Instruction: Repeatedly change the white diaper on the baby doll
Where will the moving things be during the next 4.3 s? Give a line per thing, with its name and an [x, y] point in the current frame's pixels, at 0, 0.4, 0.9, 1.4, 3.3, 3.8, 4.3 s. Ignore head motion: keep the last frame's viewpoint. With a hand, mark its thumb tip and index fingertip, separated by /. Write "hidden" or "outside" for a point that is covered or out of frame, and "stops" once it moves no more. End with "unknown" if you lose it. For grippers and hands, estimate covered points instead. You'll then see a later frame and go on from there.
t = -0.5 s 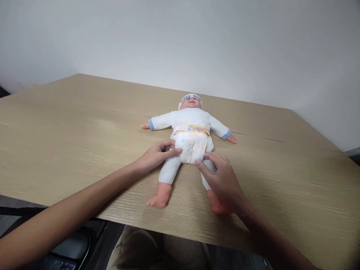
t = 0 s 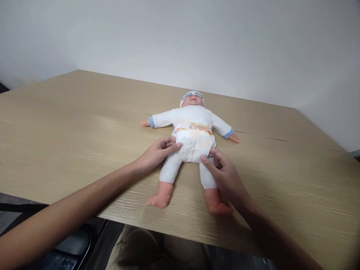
baby doll in white outfit: [192, 122] [192, 122] [192, 122] [192, 122] outside outside outside
white diaper with orange print: [194, 143] [195, 142] [197, 142] [198, 144] outside outside outside
left hand: [184, 143]/[180, 147] [183, 147]/[182, 145] [181, 135]/[181, 131] [204, 132]/[205, 125] outside outside outside
right hand: [201, 155]/[201, 156] [204, 154]/[205, 154] [223, 136]/[223, 135] [208, 130]/[209, 130] outside outside outside

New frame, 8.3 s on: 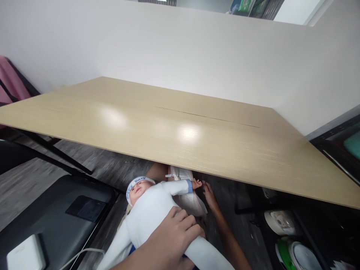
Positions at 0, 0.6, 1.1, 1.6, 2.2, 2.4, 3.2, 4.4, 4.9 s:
baby doll in white outfit: [163, 224] [160, 223] [153, 239] [204, 216] [195, 158] [194, 143] [194, 116] [194, 110] [194, 110]
left hand: [191, 261]/[202, 237] [183, 265]/[192, 239] unknown

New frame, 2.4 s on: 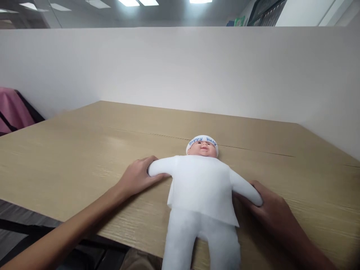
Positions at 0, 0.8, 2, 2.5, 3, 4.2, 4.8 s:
baby doll in white outfit: [202, 197] [199, 144] [199, 149] stops
left hand: [168, 172]/[159, 167] [171, 139]/[167, 133] outside unknown
right hand: [240, 191]/[239, 189] [221, 147]/[224, 145] outside outside unknown

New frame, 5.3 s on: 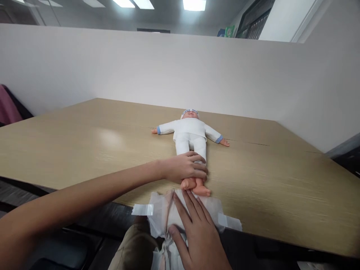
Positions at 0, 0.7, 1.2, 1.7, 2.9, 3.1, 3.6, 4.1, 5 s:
baby doll in white outfit: [190, 132] [203, 125] [199, 122] [189, 124] [187, 131] stops
white diaper with orange print: [175, 232] [184, 195] [183, 180] [183, 163] [183, 163] [183, 161] [188, 136] [188, 146] [189, 153]
left hand: [195, 181]/[203, 181] [210, 124]/[216, 116] [207, 118]/[210, 110] [205, 146]/[209, 136] [165, 172]/[173, 166] [170, 170]/[172, 164] [182, 120]/[180, 122] [182, 128]/[180, 133] [208, 145]/[204, 138]
right hand: [174, 224]/[173, 193] [177, 170]/[176, 155] unknown

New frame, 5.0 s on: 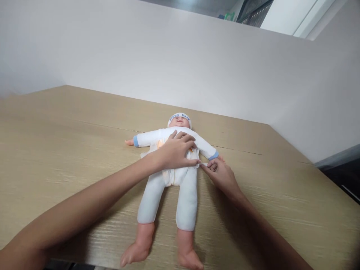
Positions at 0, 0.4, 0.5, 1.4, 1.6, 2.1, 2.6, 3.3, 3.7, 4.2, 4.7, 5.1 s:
white diaper with orange print: [177, 169] [177, 168] [176, 168] [176, 162] [173, 162] [173, 165] [174, 165] [176, 163] stops
left hand: [200, 162]/[196, 150] [198, 163]/[197, 150] [198, 163]/[197, 149] [168, 150]/[177, 138] [148, 152]/[152, 147] [146, 157]/[134, 161] [170, 137]/[170, 144] [165, 139]/[164, 139] [162, 139]/[159, 137] [163, 197]/[164, 192] [172, 178]/[159, 180] [170, 178]/[166, 178]

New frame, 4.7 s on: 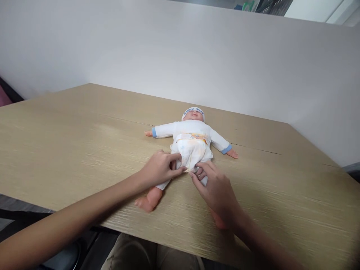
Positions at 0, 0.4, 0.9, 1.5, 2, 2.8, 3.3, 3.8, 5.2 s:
baby doll in white outfit: [192, 136] [192, 136] [192, 136] [192, 136] [192, 136] [192, 136] [192, 136] [192, 136] outside
white diaper with orange print: [192, 152] [192, 153] [191, 154] [190, 156] [190, 155] [188, 155] [188, 154] [189, 156] outside
left hand: [187, 169]/[175, 170] [186, 168]/[182, 168] [184, 167]/[176, 161] [183, 168]/[178, 161] [182, 158]/[182, 158] [184, 162]/[185, 160] [183, 161]/[184, 158] [180, 158]/[180, 157] [158, 260]/[149, 227]
right hand: [194, 172]/[194, 169] [192, 176]/[193, 171] [195, 171]/[201, 165] [198, 170]/[200, 169] [195, 167]/[198, 169] [192, 169]/[195, 170] [193, 168]/[198, 173] [195, 168]/[200, 173] [238, 198]/[223, 173]

